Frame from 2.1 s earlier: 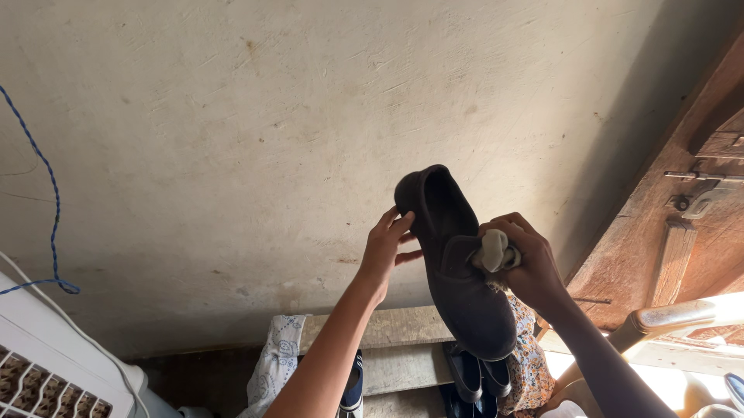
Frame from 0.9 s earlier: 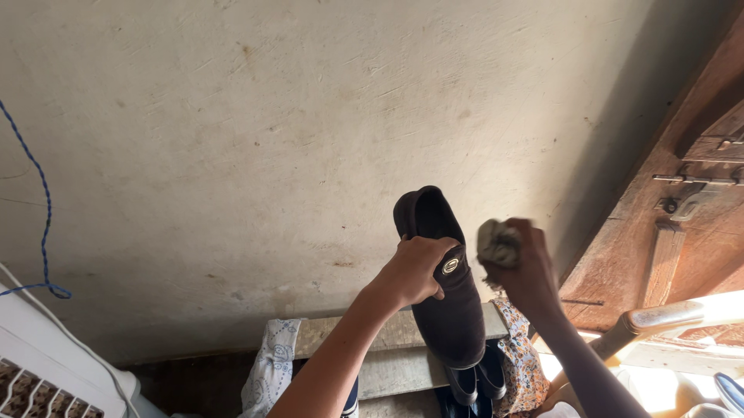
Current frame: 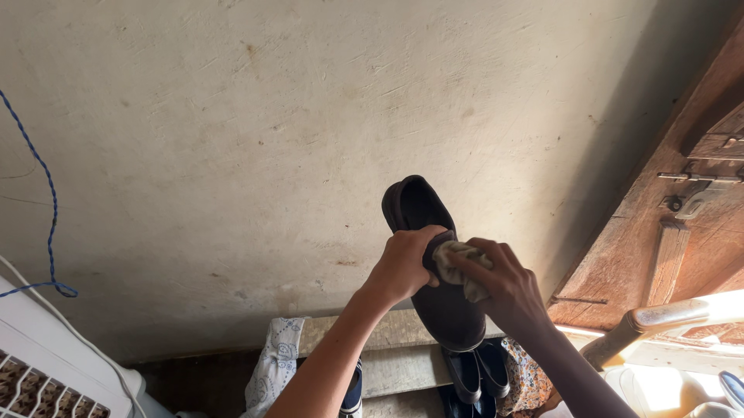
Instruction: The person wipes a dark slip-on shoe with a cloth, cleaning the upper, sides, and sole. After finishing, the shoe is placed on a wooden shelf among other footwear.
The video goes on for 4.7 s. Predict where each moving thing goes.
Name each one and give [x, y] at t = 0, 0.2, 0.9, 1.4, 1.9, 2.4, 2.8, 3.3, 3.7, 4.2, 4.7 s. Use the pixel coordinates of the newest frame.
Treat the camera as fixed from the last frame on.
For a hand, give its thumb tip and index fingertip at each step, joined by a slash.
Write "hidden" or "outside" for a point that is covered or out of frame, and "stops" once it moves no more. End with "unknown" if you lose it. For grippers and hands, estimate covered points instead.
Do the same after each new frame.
dark brown slip-on shoe: [435, 262] [438, 263] [438, 267] [429, 257] [419, 254] [417, 264] [419, 265] [421, 267] [418, 264] stops
crumpled beige cloth: [463, 266] [473, 257] [461, 273] [461, 276] [455, 285] [456, 288] [461, 285] [456, 300] [464, 285] [459, 292] [472, 290]
left hand: [441, 283]/[450, 237] [443, 285]/[450, 233] [446, 277]/[454, 241] [440, 269]/[442, 230] [432, 263]/[431, 232] [430, 275]/[426, 236] [437, 283]/[423, 237] [430, 279]/[430, 241] [435, 281]/[424, 238] [433, 277]/[424, 237] [432, 280]/[418, 236]
right hand: [473, 287]/[450, 258] [483, 276]/[463, 242] [465, 285]/[444, 263] [468, 299]/[445, 269] [466, 304]/[439, 280] [466, 305]/[439, 286] [475, 303]/[447, 277] [469, 311]/[440, 297] [477, 304]/[453, 280] [464, 310]/[445, 290] [488, 306]/[462, 286]

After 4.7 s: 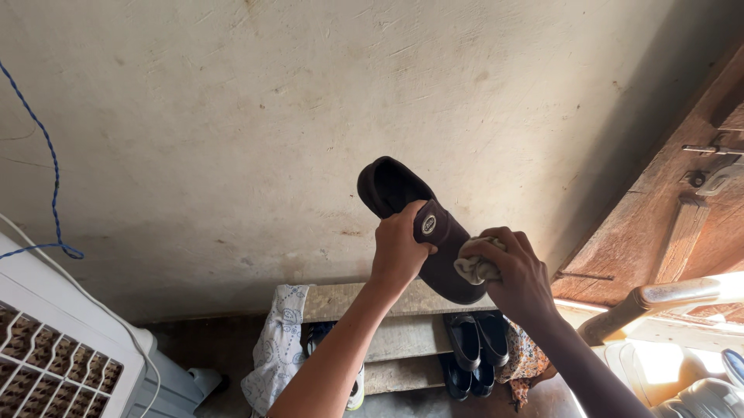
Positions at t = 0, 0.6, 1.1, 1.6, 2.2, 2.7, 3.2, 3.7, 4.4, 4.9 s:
dark brown slip-on shoe: [423, 230] [429, 235] [429, 234] [425, 234] [423, 231] [433, 241] [443, 241] [446, 237] [459, 243] [465, 240]
crumpled beige cloth: [478, 261] [481, 266] [475, 265] [486, 255] [490, 268] [489, 263] [493, 265] [494, 249] [509, 227] [521, 221]
left hand: [437, 250]/[425, 204] [441, 253]/[433, 211] [441, 255]/[436, 211] [437, 252]/[431, 209] [435, 248]/[428, 207] [441, 262]/[438, 218] [445, 265]/[451, 225] [447, 261]/[456, 222] [457, 273]/[462, 246] [446, 273]/[466, 260]
right hand: [494, 278]/[468, 256] [499, 275]/[470, 261] [487, 279]/[465, 269] [503, 268]/[469, 248] [499, 277]/[478, 263] [501, 274]/[481, 256] [501, 276]/[485, 263] [500, 263]/[488, 249] [507, 240]/[501, 220] [502, 223]/[512, 205]

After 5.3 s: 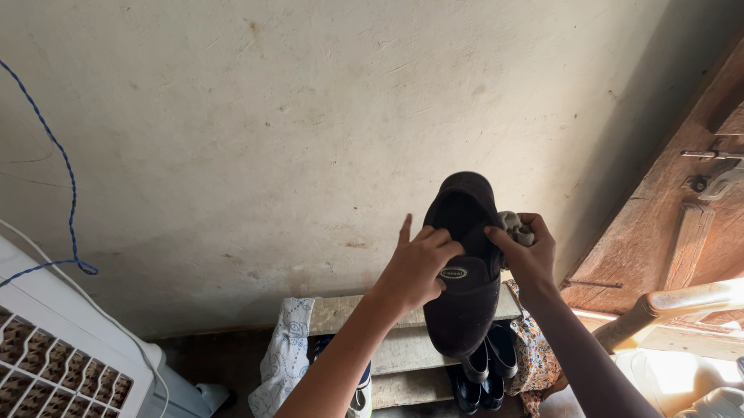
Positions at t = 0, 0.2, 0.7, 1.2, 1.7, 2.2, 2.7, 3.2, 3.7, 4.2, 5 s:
dark brown slip-on shoe: [462, 264] [459, 277] [442, 284] [426, 247] [429, 244] [424, 254] [423, 254] [422, 249] [416, 237] [408, 226] [405, 216]
crumpled beige cloth: [515, 230] [511, 237] [489, 249] [463, 210] [470, 214] [467, 257] [455, 253] [444, 218] [445, 225] [464, 224] [497, 218]
left hand: [438, 287]/[458, 258] [447, 287]/[452, 234] [469, 204]/[464, 234] [437, 193]/[444, 210] [427, 187]/[428, 205] [417, 197]/[420, 206] [424, 187]/[419, 206] [419, 184]/[416, 198] [368, 179]/[388, 186] [332, 190]/[352, 190] [323, 187]/[345, 186]
right hand: [489, 230]/[507, 225] [486, 236]/[503, 234] [465, 254]/[485, 239] [455, 227]/[452, 190] [469, 231]/[471, 201] [458, 275]/[453, 253] [449, 270]/[441, 259] [449, 241]/[438, 215] [452, 251]/[443, 220] [467, 245]/[455, 225] [500, 223]/[499, 194]

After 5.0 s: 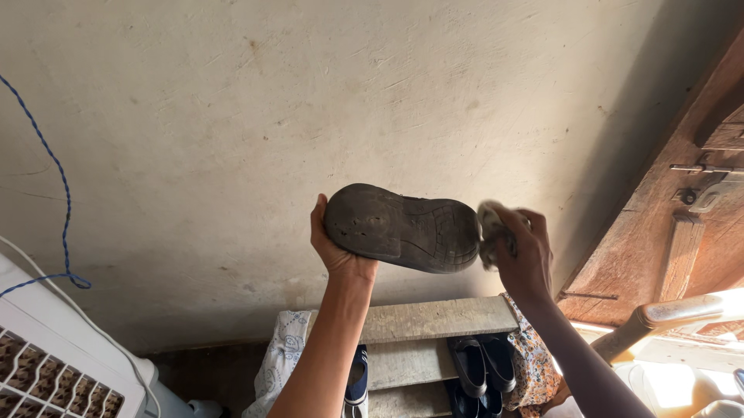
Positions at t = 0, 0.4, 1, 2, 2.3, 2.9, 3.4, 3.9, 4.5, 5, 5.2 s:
dark brown slip-on shoe: [402, 229] [408, 233] [417, 238] [418, 266] [417, 266] [428, 253] [430, 257] [435, 267] [428, 289] [415, 297] [414, 295]
crumpled beige cloth: [493, 232] [493, 234] [478, 221] [455, 231] [466, 233] [483, 229] [466, 242] [467, 261] [461, 279] [451, 289] [444, 271]
left hand: [323, 200]/[344, 199] [339, 197]/[354, 203] [406, 216]/[408, 213] [456, 305]/[445, 284] [434, 317]/[434, 293] [416, 316]/[427, 292] [416, 321]/[433, 300] [390, 310]/[409, 291] [393, 335]/[398, 312] [392, 324]/[385, 306] [394, 324]/[386, 308]
right hand: [496, 237]/[494, 208] [498, 242]/[489, 217] [480, 230]/[465, 203] [459, 256]/[438, 230] [478, 254]/[455, 233] [484, 252]/[476, 225] [464, 260]/[466, 231] [461, 270]/[467, 245] [454, 286]/[466, 265] [442, 293]/[447, 274] [458, 288]/[440, 261]

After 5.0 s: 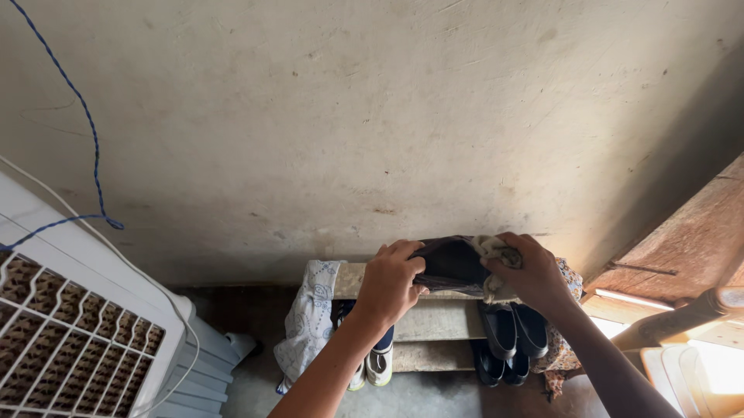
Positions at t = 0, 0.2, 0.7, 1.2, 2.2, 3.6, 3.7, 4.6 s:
dark brown slip-on shoe: [455, 265] [454, 264] [459, 257] [460, 251] [459, 263] [464, 254] [464, 253] [472, 263]
crumpled beige cloth: [496, 259] [492, 239] [508, 251] [512, 246] [519, 231] [556, 229] [554, 234] [523, 217]
left hand: [426, 291]/[420, 272] [430, 293]/[422, 275] [427, 284]/[419, 275] [419, 279]/[416, 278] [422, 285]/[419, 297] [412, 279]/[409, 285] [414, 279]/[410, 286] [424, 287]/[424, 293]
right hand: [486, 262]/[494, 241] [506, 259]/[489, 227] [512, 271]/[509, 256] [517, 276]/[503, 250] [520, 258]/[499, 234] [559, 237]/[559, 206] [545, 264]/[559, 207] [525, 242]/[504, 214]

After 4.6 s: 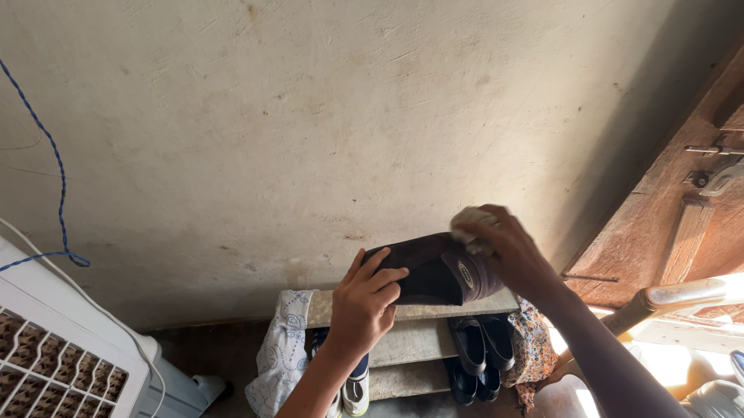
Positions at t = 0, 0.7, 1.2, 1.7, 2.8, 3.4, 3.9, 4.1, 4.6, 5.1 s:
dark brown slip-on shoe: [432, 271] [431, 268] [428, 264] [426, 262] [430, 250] [429, 245] stops
crumpled beige cloth: [473, 228] [506, 234] [506, 226] [508, 227] [514, 219] [497, 221] [481, 234] [512, 228] [509, 213] [486, 214]
left hand: [393, 295]/[392, 301] [388, 294]/[389, 297] [383, 292]/[385, 295] [382, 288]/[383, 293] [397, 286]/[380, 289] stops
right hand: [477, 250]/[457, 227] [508, 248]/[490, 237] [517, 244]/[494, 229] [518, 248]/[497, 227] [520, 246]/[504, 224] [513, 245]/[491, 239] [496, 268]/[473, 260] [522, 264]/[505, 245] [520, 251]/[498, 231] [507, 244]/[472, 225]

